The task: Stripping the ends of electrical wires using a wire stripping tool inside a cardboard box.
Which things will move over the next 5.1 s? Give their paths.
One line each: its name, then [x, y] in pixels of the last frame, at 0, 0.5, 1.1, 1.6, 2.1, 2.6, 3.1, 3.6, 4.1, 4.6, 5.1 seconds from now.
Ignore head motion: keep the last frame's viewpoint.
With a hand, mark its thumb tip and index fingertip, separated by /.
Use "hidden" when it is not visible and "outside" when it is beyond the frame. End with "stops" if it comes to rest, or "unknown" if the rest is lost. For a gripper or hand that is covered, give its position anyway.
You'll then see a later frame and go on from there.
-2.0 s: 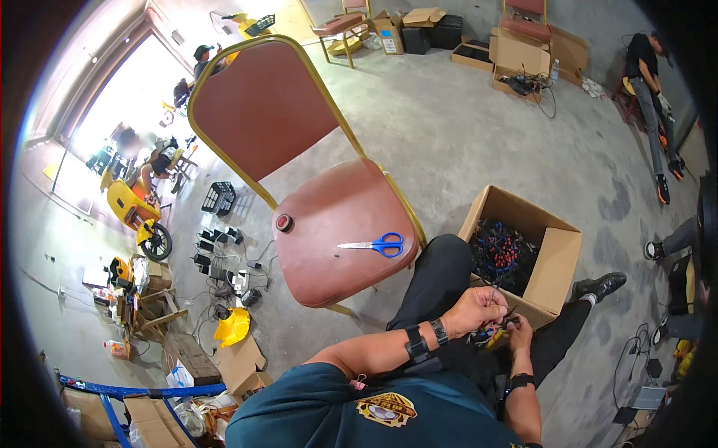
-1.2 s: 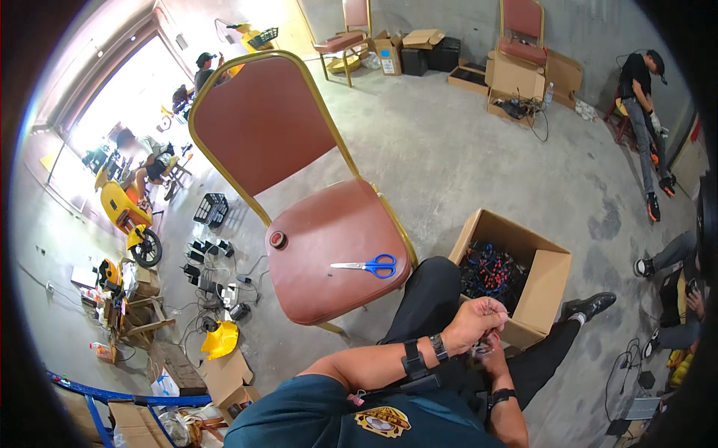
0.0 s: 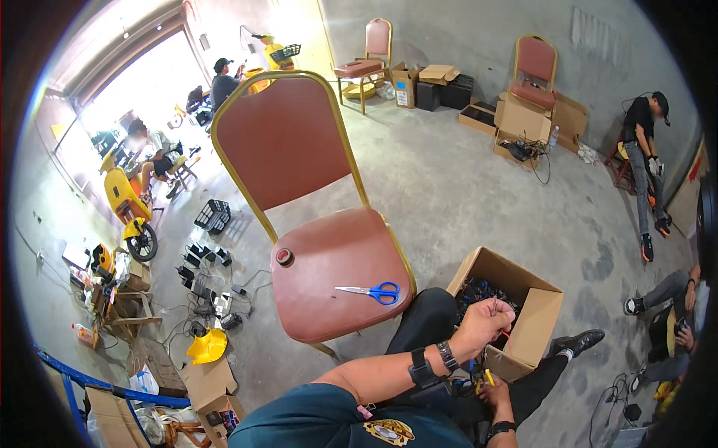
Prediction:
yellow-handled wire stripper: [485, 379] [496, 375] [535, 330] [508, 358] stops
black cable with yellow connector: hidden hidden [457, 322] [461, 324] [465, 325] [454, 328] [409, 332] [373, 216] [299, 270] [300, 286] [310, 262]
wiring harness with multicolored stripped ends: [485, 349] [480, 352] [469, 360] [464, 363] [476, 362] [472, 368] [492, 372] [505, 355] [496, 352] [498, 357] [501, 359]
left hand: [512, 314]/[511, 313] [499, 318]/[497, 316] [474, 328]/[472, 328] [469, 328]/[468, 331] [485, 332]/[483, 333] [478, 335]/[478, 336] [384, 274]/[403, 280] [289, 120]/[296, 138] [220, 261]/[228, 270] [239, 302]/[260, 314] [333, 366]/[330, 371]
right hand: [485, 385]/[483, 382] [495, 387]/[494, 386] [524, 342]/[523, 341] [496, 368]/[499, 370] [489, 369]/[495, 357] [479, 371]/[481, 364] [519, 364]/[504, 371] [539, 357]/[529, 356] [533, 355]/[523, 354] [530, 355]/[522, 352] [529, 356]/[517, 354]

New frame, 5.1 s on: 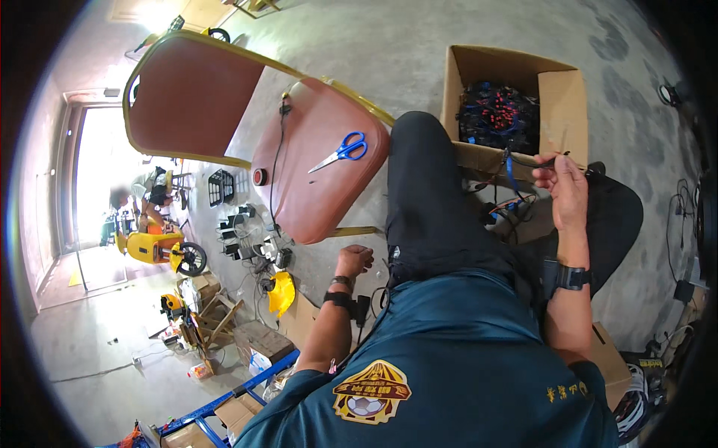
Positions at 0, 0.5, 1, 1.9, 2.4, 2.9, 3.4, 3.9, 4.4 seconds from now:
yellow-handled wire stripper: [548, 158] [548, 158] [548, 158] [548, 158] [548, 158] [550, 163] [555, 155] [525, 164] [517, 159]
wiring harness with multicolored stripped ends: [527, 168] [529, 171] [508, 177] [517, 187] [505, 181] [501, 173] [498, 181] [494, 159] [492, 140]
left hand: [367, 248]/[368, 255] [460, 185]/[457, 171] [504, 161]/[511, 158] [508, 179]/[514, 177] [497, 167]/[501, 168] [496, 161]/[504, 158] [494, 154]/[499, 156] [506, 171]/[505, 156] [503, 154]/[502, 151]
right hand: [561, 155]/[544, 156] [546, 162]/[525, 161] [516, 179]/[506, 171] [542, 163]/[540, 162] [583, 158]/[584, 155] [548, 169]/[548, 179] [563, 155]/[548, 164] [542, 158]/[518, 175] [503, 178]/[506, 159]

